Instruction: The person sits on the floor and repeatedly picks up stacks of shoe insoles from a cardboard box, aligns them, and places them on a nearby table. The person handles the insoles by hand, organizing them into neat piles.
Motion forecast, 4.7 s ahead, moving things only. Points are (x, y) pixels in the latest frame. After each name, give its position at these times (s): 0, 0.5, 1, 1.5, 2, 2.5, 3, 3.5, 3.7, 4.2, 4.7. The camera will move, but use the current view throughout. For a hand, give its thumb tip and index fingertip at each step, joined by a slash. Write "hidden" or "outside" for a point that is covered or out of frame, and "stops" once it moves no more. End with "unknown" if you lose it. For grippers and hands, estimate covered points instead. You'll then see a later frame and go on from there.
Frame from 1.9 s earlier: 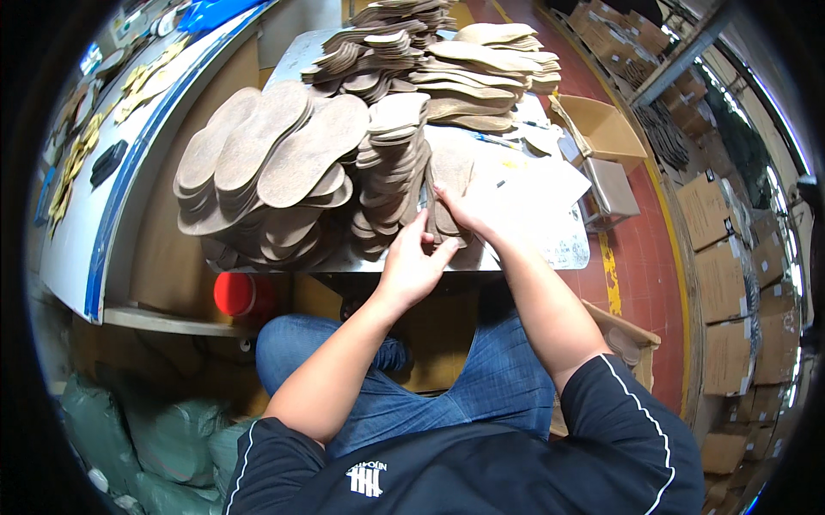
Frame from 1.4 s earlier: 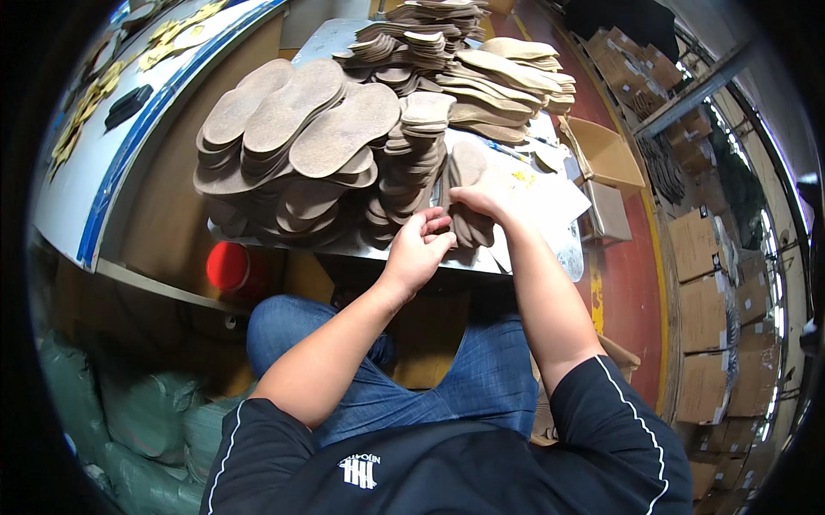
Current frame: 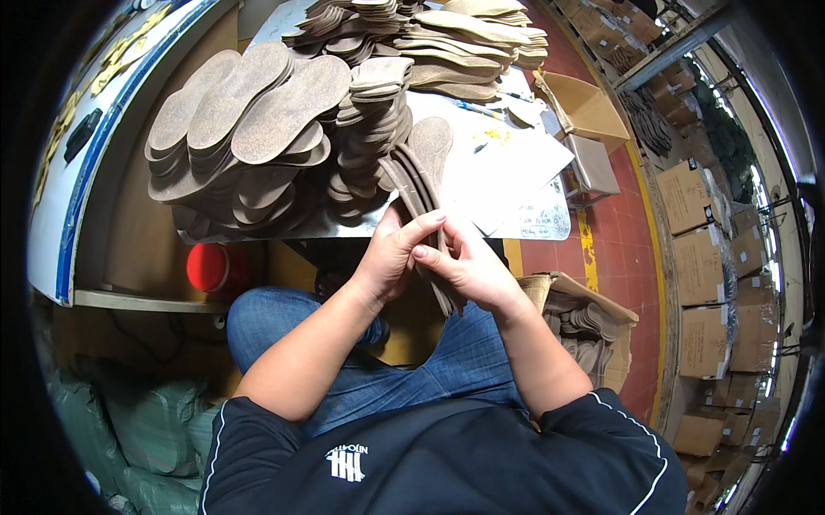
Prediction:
stack of brown insoles: (425, 225) (427, 233) (424, 229) (428, 242) (430, 239) (434, 240) (448, 240) (433, 234) (433, 241) (442, 261) (464, 284)
stack of dark brown insoles: outside outside outside outside outside outside outside outside (505, 43) (552, 151) (506, 334)
left hand: (435, 211)/(438, 198) (444, 221)/(445, 209) (452, 226)/(450, 212) (455, 229)/(445, 222) (459, 229)/(446, 216) (466, 228)/(456, 222) (478, 228)/(466, 220) (461, 222)/(449, 216) (448, 218)/(454, 222) (446, 230)/(464, 226) (469, 266)/(492, 261)
right hand: (412, 254)/(417, 213) (414, 286)/(441, 212) (423, 277)/(435, 211) (406, 46)/(427, 10) (382, 27)/(377, 3) outside outside outside (606, 53)/(607, 23) (639, 190)/(643, 153) (571, 284)/(543, 250)

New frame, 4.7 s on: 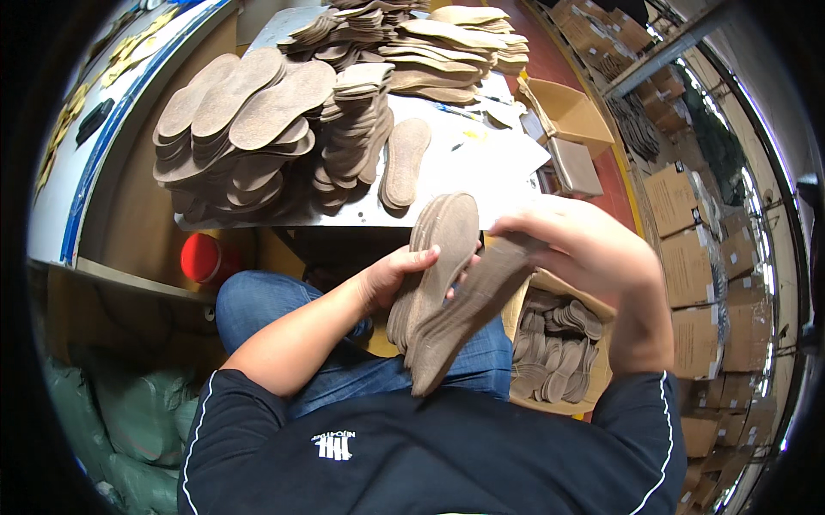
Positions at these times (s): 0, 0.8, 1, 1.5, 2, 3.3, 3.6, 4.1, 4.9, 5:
stack of brown insoles: (436, 268) (437, 256) (437, 236) (409, 229) (409, 235) (403, 238) (419, 244) (414, 253) (458, 296) (463, 282)
yellow rubber band: hidden hidden hidden hidden hidden hidden (434, 228) (443, 250) (455, 280) (452, 281)
left hand: (438, 248)/(465, 249) (441, 249)/(443, 233) (432, 228)/(432, 214) (420, 215)/(413, 204) (421, 218)/(417, 210) (414, 224)/(409, 214) (424, 227)/(424, 213) (434, 237)/(420, 221) (439, 319)/(459, 280) (445, 313)/(453, 269)
right hand: (534, 260)/(502, 226) (457, 250)/(433, 244) (443, 233)/(444, 215) (476, 153)/(482, 150) (479, 169)/(486, 170) (474, 172)/(473, 171) (447, 219)/(449, 215) (441, 246)/(439, 248) (479, 253)/(470, 258) (473, 267)/(470, 271)

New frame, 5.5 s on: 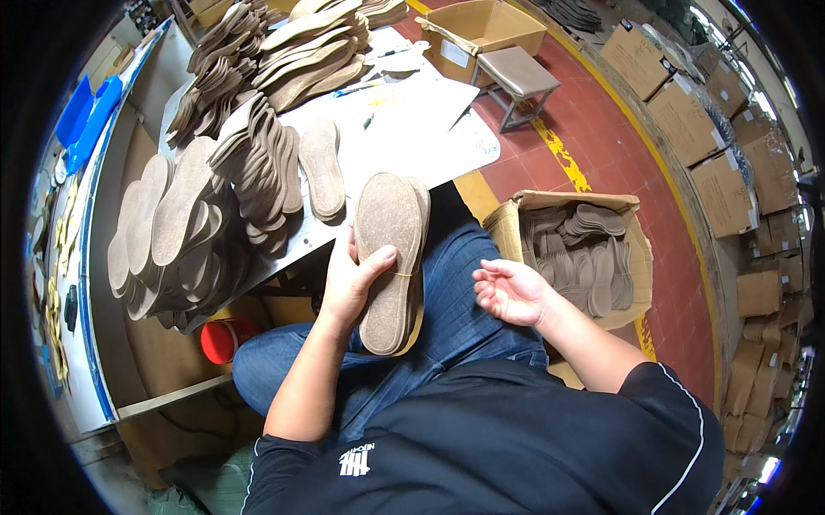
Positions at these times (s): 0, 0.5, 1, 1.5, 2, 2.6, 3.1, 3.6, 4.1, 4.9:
stack of brown insoles: (392, 263) (444, 293) (544, 272) (580, 311) (568, 306) (566, 304) (568, 307) (590, 293) (601, 292) (593, 278)
yellow rubber band: (397, 274) hidden hidden hidden hidden hidden hidden (599, 277) (609, 280) (602, 261)
left hand: (388, 250)/(375, 215) (436, 273)/(428, 251) (423, 301)/(406, 269) (404, 309)/(385, 273) (399, 306)/(381, 270) (398, 251)/(389, 202) (396, 261)/(380, 203) (384, 259)/(375, 200) (382, 255)/(368, 198) (384, 236)/(366, 195)
right hand: (487, 260)/(479, 274) (454, 275)/(438, 259) (571, 240)/(537, 243) (598, 291)/(578, 293) (585, 289)/(571, 288) (583, 292)/(570, 289) (591, 297)/(571, 292) (614, 281)/(584, 278) (625, 279)/(596, 266) (615, 266)/(591, 250)

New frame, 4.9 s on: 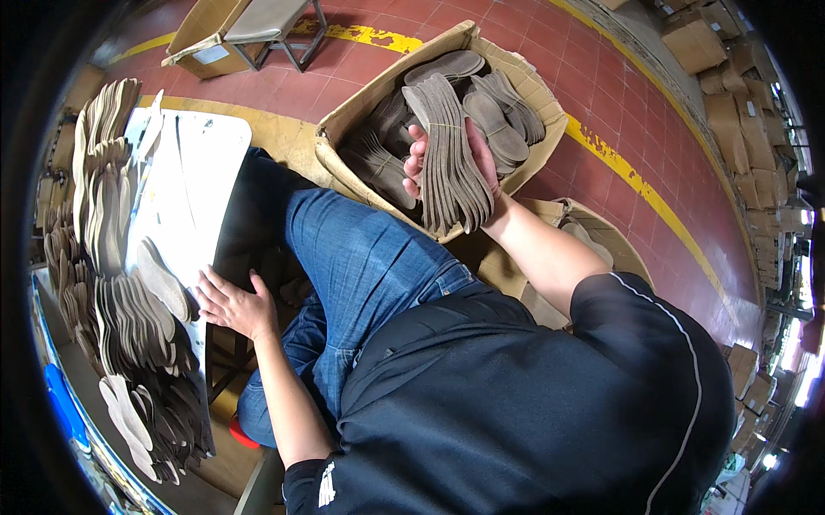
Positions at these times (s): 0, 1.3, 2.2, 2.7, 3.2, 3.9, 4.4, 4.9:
stack of brown insoles: (447, 152) (454, 178) (534, 144) (512, 125) (506, 100) (484, 120) (428, 130) (416, 136)
right hand: (469, 118)/(416, 128) (459, 150)/(454, 157) (535, 119)/(532, 129) (513, 97)/(517, 108) (517, 71)/(515, 85) (482, 105)/(491, 106) (420, 128)/(430, 116) (406, 141)/(418, 106)

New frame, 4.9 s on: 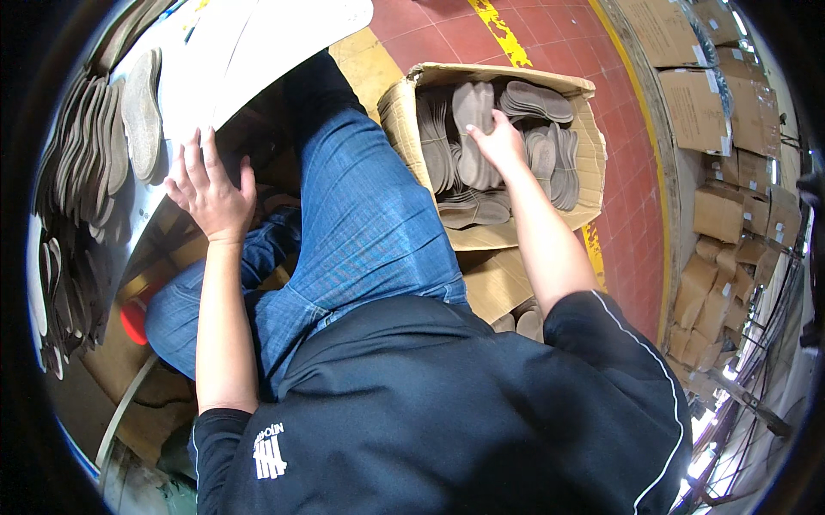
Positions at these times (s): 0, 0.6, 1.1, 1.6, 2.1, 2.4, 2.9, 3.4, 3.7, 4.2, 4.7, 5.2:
stack of brown insoles: (476, 134) (470, 129) (470, 129) (470, 129) (469, 114) (462, 118) (460, 136) stops
left hand: (244, 157)/(208, 126) (243, 158)/(205, 127) (242, 157)/(204, 127) (241, 158)/(203, 128) (242, 158)/(203, 130) (245, 160)/(209, 131) (256, 159)/(222, 127) (254, 166)/(204, 131) (173, 140)/(131, 135) (175, 95)/(135, 103) unknown
right hand: (466, 132)/(496, 111) (423, 151)/(442, 126) (407, 149)/(430, 130) (426, 144)/(431, 137) (441, 142)/(439, 133) (450, 139)/(466, 109) (444, 134)/(478, 105) (415, 94)/(432, 65) (240, 154)/(231, 135) (264, 238)/(266, 232) (261, 219)/(266, 212) (260, 216)/(269, 210)

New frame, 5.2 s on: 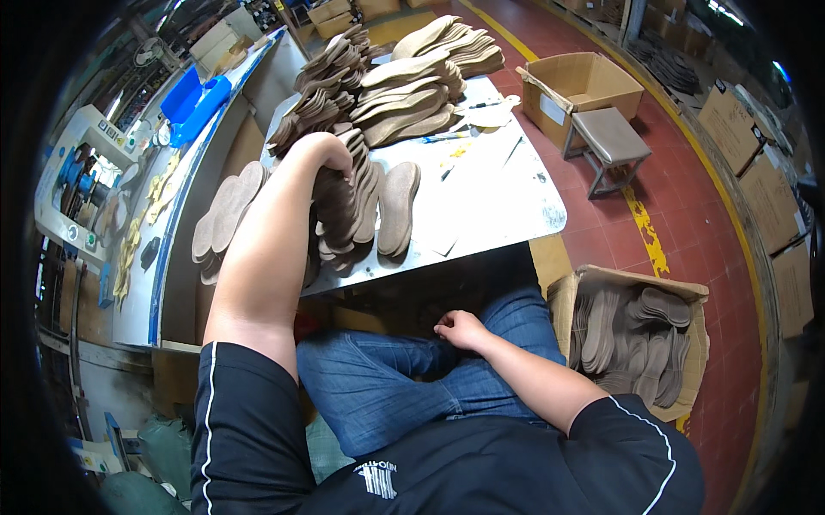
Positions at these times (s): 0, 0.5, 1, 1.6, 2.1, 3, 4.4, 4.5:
stack of brown insoles: (334, 193) (305, 166) (390, 234) (410, 287) (405, 291) (414, 292) (385, 304) (386, 304)
left hand: (348, 178)/(329, 175) (332, 158)/(316, 159) (407, 259)/(411, 235) (426, 294)/(428, 280) (432, 299)/(429, 283) (410, 295)/(433, 282) (396, 302)/(408, 277) (399, 304)/(411, 278)
right hand: (433, 330)/(440, 329) (434, 325)/(438, 328) (444, 300)/(439, 301) (432, 326)/(433, 284) (442, 324)/(442, 283) (435, 326)/(448, 285) (331, 119)/(305, 94) (332, 115)/(308, 97)

